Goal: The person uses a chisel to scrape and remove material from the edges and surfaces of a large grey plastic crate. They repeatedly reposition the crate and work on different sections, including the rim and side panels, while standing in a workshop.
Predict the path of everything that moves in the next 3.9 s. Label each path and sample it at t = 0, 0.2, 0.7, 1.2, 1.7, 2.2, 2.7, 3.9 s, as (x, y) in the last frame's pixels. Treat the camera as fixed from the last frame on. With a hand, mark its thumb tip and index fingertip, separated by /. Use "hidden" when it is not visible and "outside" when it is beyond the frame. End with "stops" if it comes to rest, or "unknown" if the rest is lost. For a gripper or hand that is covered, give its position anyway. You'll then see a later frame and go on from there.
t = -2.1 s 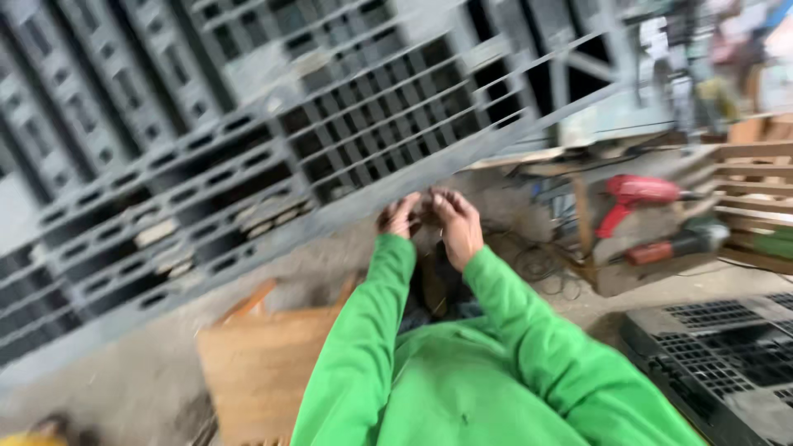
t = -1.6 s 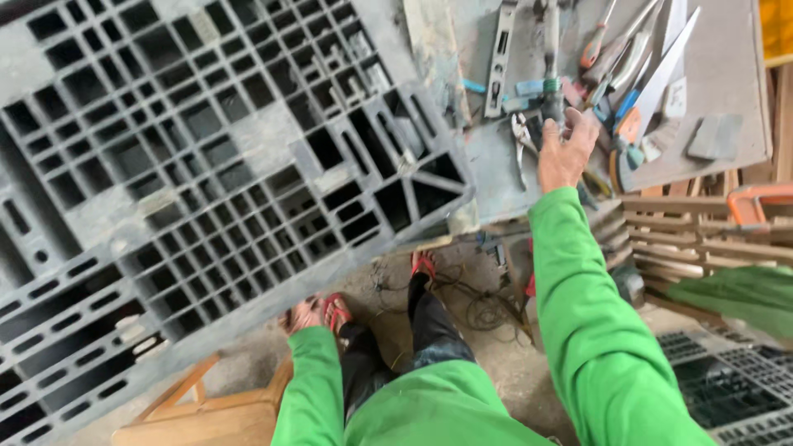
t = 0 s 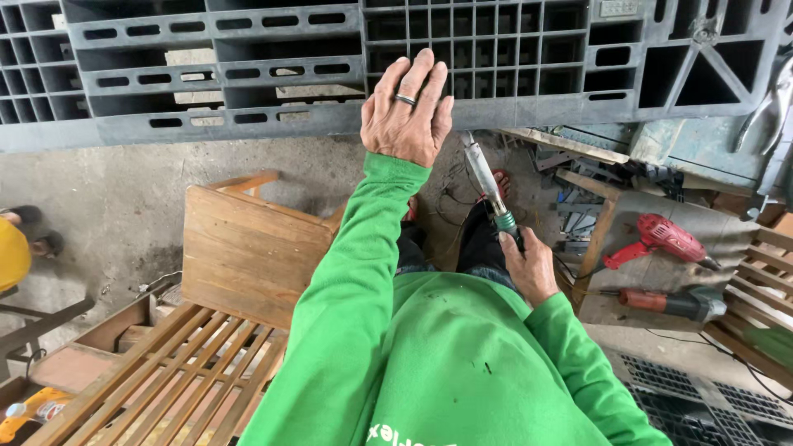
left hand: (448, 95)/(440, 66) (446, 93)/(439, 65) (443, 91)/(437, 63) (442, 90)/(436, 63) (441, 89)/(435, 62) (441, 88)/(435, 62) (438, 87)/(433, 61) (409, 70)/(405, 56)

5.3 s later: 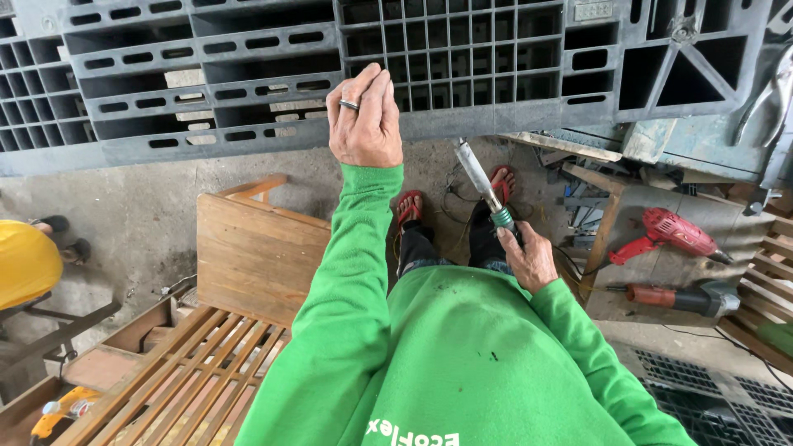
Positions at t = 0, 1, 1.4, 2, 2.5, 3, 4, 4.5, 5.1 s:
large grey plastic pallet crate: (335, 68) (335, 68) (335, 68) (335, 68) (335, 68) (335, 68) (335, 68) outside outside
chisel-tipped iron with green and black handle: (499, 211) (498, 217) (511, 253) (755, 151) (781, 81) (790, 55) hidden hidden outside
left hand: (390, 86)/(384, 73) (392, 88)/(387, 73) (409, 96)/(411, 83) (703, 99)/(717, 64) (706, 69)/(731, 40) (694, 73)/(726, 39) (461, 138)/(394, 146) (386, 154)/(321, 167) (523, 107)/(499, 64)
right hand: (501, 232)/(507, 232) (497, 237)/(502, 235) (536, 278)/(540, 283) outside outside outside outside (583, 108)/(590, 104) (548, 180)/(554, 156)

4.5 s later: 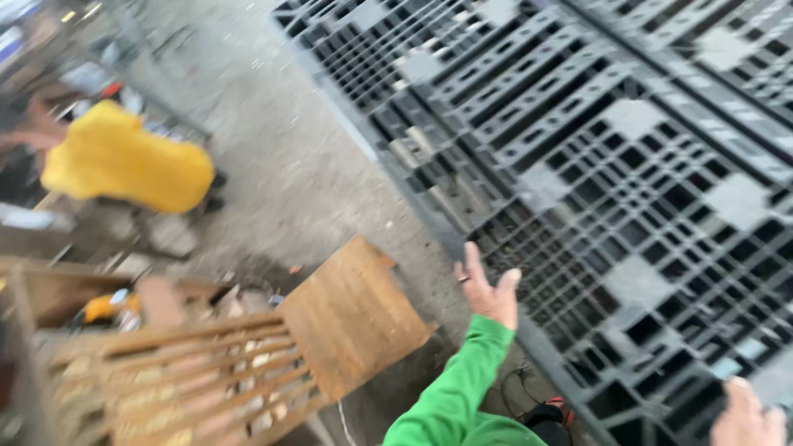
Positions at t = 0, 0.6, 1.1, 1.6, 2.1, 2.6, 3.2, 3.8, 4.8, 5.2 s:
large grey plastic pallet crate: (607, 136) (745, 116) outside outside outside outside outside outside outside outside
left hand: (514, 272)/(465, 244) (649, 316)/(651, 274) outside (778, 429)/outside (611, 332)/(659, 293) (624, 318)/(653, 276) outside outside outside outside
right hand: (699, 374)/(708, 378) (630, 398)/(647, 387) (624, 388)/(618, 360) (674, 445)/(664, 429) outside/(776, 424) outside outside outside outside outside

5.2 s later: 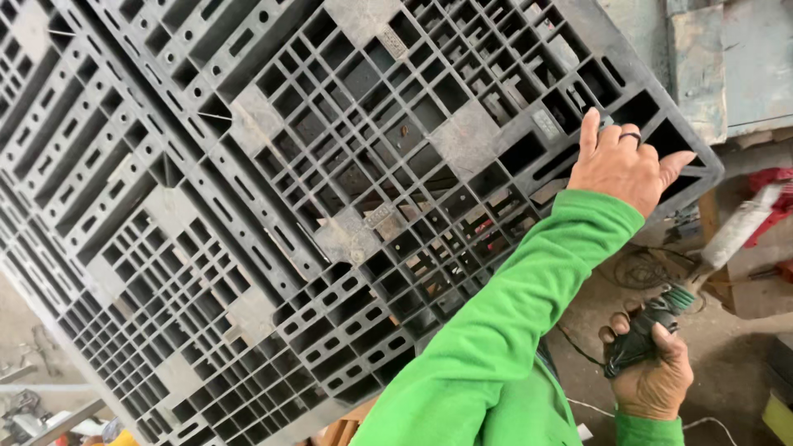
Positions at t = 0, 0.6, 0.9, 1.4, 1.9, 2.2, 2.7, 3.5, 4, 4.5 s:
large grey plastic pallet crate: (266, 192) (373, 160) (404, 146) (405, 151) (410, 148) (410, 147) (405, 147) (409, 137) (403, 130) (415, 133)
chisel-tipped iron with green and black handle: (688, 287) (582, 308) (564, 314) (551, 307) (571, 302) (577, 302) (576, 299) (563, 300) (563, 297) (563, 304)
left hand: (689, 159)/(637, 157) (634, 129)/(588, 131) (637, 130)/(589, 138) (616, 126)/(573, 137) (620, 129)/(576, 138) (617, 128)/(575, 137) (611, 126)/(570, 134) (613, 123)/(573, 128) (607, 122)/(566, 132) (622, 123)/(582, 125)
right hand: (657, 329)/(650, 310) (581, 336)/(586, 318) (573, 347)/(570, 320) (566, 335)/(571, 305) (585, 331)/(605, 302) (588, 332)/(612, 301) (591, 330)/(613, 300) (591, 331)/(580, 299) (597, 325)/(581, 293) (598, 329)/(579, 296)

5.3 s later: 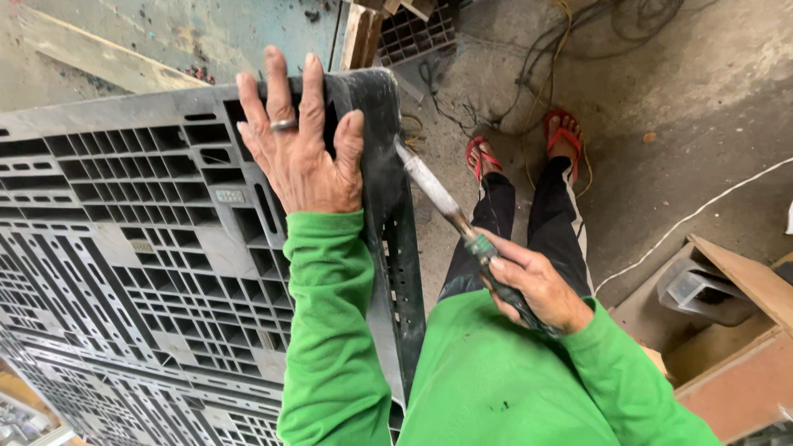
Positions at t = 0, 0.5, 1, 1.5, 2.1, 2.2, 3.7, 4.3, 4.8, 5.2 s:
large grey plastic pallet crate: (161, 291) (165, 289) (166, 290) (162, 292) (168, 286) (167, 287) (154, 301) (135, 307) (132, 317) (137, 319)
chisel-tipped iron with green and black handle: (472, 238) (470, 230) (468, 232) (467, 233) (470, 230) (472, 232) (467, 249) (457, 260) (459, 254) (461, 250)
left hand: (361, 119)/(315, 67) (358, 113)/(314, 63) (359, 116)/(314, 63) (357, 114)/(313, 64) (356, 114)/(312, 63) (356, 114)/(314, 66) (356, 109)/(312, 62) (354, 97)/(326, 53) (355, 98)/(321, 57) (354, 94)/(318, 52)
right hand: (494, 266)/(472, 235) (493, 260)/(472, 229) (476, 266)/(478, 222) (478, 267)/(479, 223) (487, 258)/(470, 226) (486, 257)/(472, 223) (483, 275)/(463, 243) (477, 283)/(458, 250) (477, 275)/(457, 246) (480, 274)/(457, 243)

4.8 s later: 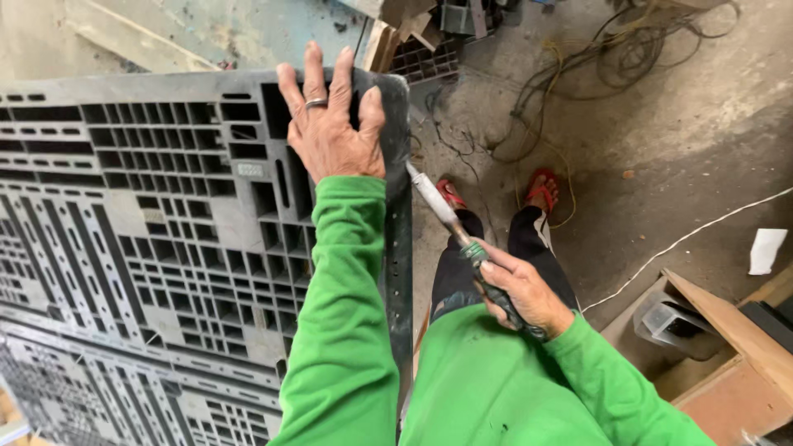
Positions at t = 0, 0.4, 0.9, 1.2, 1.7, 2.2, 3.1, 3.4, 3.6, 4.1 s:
chisel-tipped iron with green and black handle: (467, 244) (469, 241) (463, 233) (465, 238) (466, 227) (464, 220) (458, 205) (463, 215) (462, 208) (457, 204)
right hand: (483, 265)/(466, 238) (486, 264)/(466, 235) (481, 258)/(463, 229) (482, 258)/(461, 231) (483, 252)/(465, 226) (481, 241)/(464, 215) (465, 243)/(471, 203) (470, 251)/(475, 210) (467, 240)/(471, 200) (461, 238)/(466, 198)

